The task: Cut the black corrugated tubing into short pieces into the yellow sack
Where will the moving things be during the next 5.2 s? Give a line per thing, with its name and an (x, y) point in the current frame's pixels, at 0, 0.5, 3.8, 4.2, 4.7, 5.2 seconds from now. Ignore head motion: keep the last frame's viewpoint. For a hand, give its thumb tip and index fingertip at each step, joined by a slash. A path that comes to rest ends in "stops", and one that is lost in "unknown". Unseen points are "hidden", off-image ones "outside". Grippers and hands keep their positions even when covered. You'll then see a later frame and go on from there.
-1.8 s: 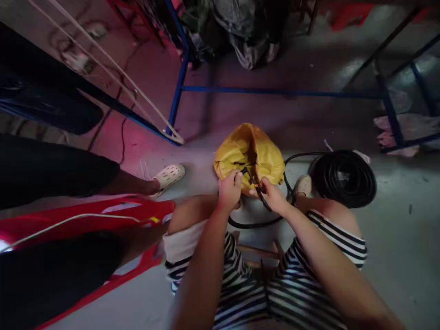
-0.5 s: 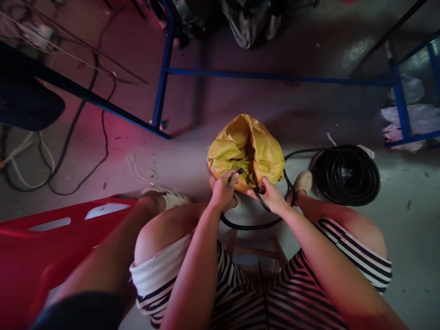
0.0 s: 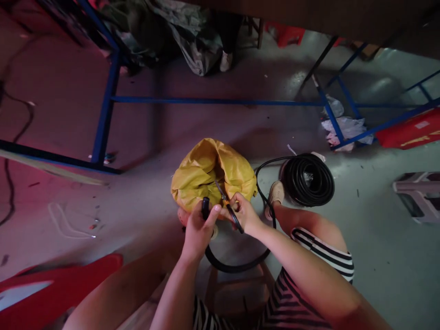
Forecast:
scissors with black handles: (228, 204) (214, 207) (193, 197) (215, 219) (227, 190) (223, 187)
black corrugated tubing: (237, 269) (232, 269) (209, 224) (230, 272) (227, 271) (216, 258)
left hand: (217, 204)/(212, 213) (221, 208)/(213, 203) (201, 195)/(201, 199) (211, 217)/(212, 222) (211, 209)/(211, 222) (208, 203)/(208, 212)
right hand: (215, 212)/(232, 206) (205, 215)/(222, 210) (226, 191)/(228, 194) (208, 230)/(219, 225) (211, 208)/(226, 192) (207, 199)/(223, 189)

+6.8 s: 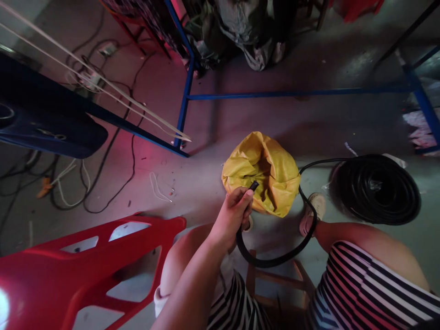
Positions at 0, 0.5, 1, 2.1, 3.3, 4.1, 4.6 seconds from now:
scissors with black handles: hidden hidden (314, 191) (270, 202) (271, 210) (273, 215) (273, 215)
black corrugated tubing: (271, 263) (270, 261) (267, 245) (260, 241) (260, 245) (264, 256) (265, 258)
left hand: (255, 189)/(249, 201) (256, 187)/(250, 199) (250, 184)/(251, 183) (253, 191)/(254, 188) (257, 198)/(259, 197) (259, 203)/(259, 206) (259, 203)/(257, 208)

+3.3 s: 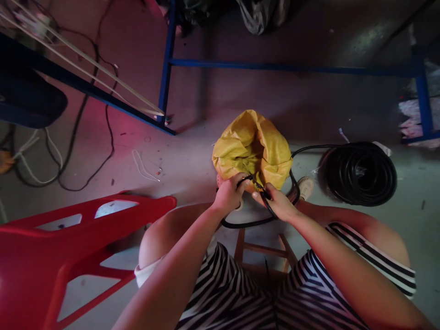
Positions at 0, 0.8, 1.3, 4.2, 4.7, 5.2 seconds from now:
scissors with black handles: (262, 192) (263, 197) (263, 197) hidden (259, 207) (273, 195)
black corrugated tubing: (249, 224) (252, 233) (253, 234) hidden (279, 204) (270, 240)
left hand: (248, 180)/(250, 179) (250, 185)/(250, 188) (250, 185)/(248, 190) unknown
right hand: (252, 194)/(264, 197) (253, 199)/(264, 203) (253, 200)/(264, 203) (308, 143)/(309, 143) (257, 156)/(254, 157) (265, 141)/(272, 148)

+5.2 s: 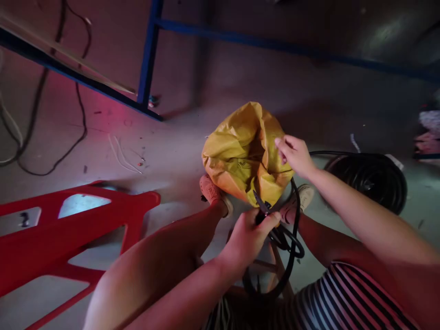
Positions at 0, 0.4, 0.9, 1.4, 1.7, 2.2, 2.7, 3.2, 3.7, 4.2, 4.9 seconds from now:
scissors with black handles: (274, 225) (273, 220) (328, 187) (333, 177) (340, 176) (336, 174) (286, 214) (277, 210) (274, 210) (273, 210) (268, 211)
black corrugated tubing: (265, 298) (277, 323) (264, 305) (264, 287) (266, 279) (259, 269) (246, 266) (241, 255) (245, 259) (242, 254) (240, 254)
left hand: (280, 212)/(271, 226) (285, 204)/(273, 214) (271, 187)/(265, 193) (277, 194)/(268, 208) (281, 193)/(269, 208) (274, 193)/(261, 204) (248, 191)/(243, 196) (245, 196)/(245, 190) (248, 199)/(246, 197) (245, 197)/(245, 196) (244, 198)/(246, 191)
right hand: (270, 147)/(277, 157) (268, 256)/(268, 235) (282, 205)/(295, 189) (285, 189)/(302, 178) (292, 186)/(306, 178) (300, 183)/(310, 173) (268, 220)/(275, 220) (260, 222)/(275, 219) (256, 223)/(274, 218) (256, 220)/(268, 215) (251, 224)/(270, 219)

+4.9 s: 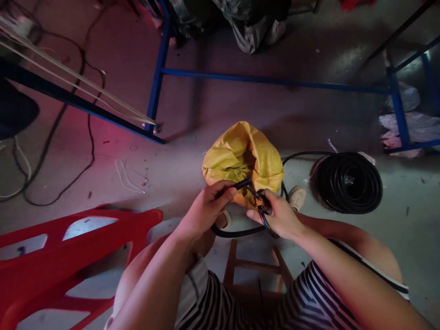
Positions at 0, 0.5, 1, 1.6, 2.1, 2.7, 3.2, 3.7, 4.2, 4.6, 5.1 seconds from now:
scissors with black handles: (260, 201) (259, 201) (260, 202) (256, 205) (255, 208) (254, 207) (257, 204) (255, 207) stops
black corrugated tubing: (239, 234) (238, 233) (238, 234) (235, 231) (242, 237) (245, 240) (247, 239) stops
left hand: (238, 189)/(240, 187) (237, 188)/(240, 186) (237, 189)/(239, 188) (235, 193)/(236, 195) (241, 196)/(239, 196) (241, 199)/(240, 199) unknown
right hand: (247, 212)/(262, 208) (247, 210)/(262, 208) (246, 209)/(261, 208) (242, 209)/(257, 214) (244, 206)/(254, 216) (242, 207)/(251, 215) (247, 200)/(256, 212) (244, 208)/(251, 211) (243, 207)/(251, 211) stops

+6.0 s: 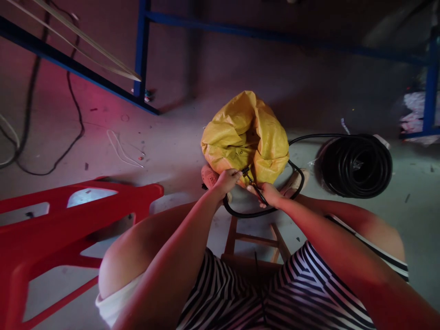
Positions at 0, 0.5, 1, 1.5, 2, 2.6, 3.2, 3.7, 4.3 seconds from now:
scissors with black handles: (254, 187) (256, 187) (257, 179) (273, 158) (284, 144) (285, 150) (273, 172) (268, 189) (266, 189)
black corrugated tubing: (250, 215) (251, 217) (257, 213) (264, 225) (266, 219) (263, 225) (246, 214) (248, 218) (248, 219)
left hand: (247, 173)/(239, 180) (246, 173)/(240, 180) (244, 165)/(242, 170) (257, 170)/(251, 174) (255, 176)/(253, 180) (256, 166)/(255, 178) (237, 168)/(234, 173) (247, 169)/(243, 176) (247, 169)/(246, 177)
right hand: (243, 188)/(254, 196) (243, 188)/(255, 195) (245, 175)/(257, 186) (250, 167)/(262, 161) (260, 151)/(272, 149) (263, 155)/(274, 155) (261, 176)/(269, 181) (253, 193)/(263, 194) (251, 190)/(262, 192)

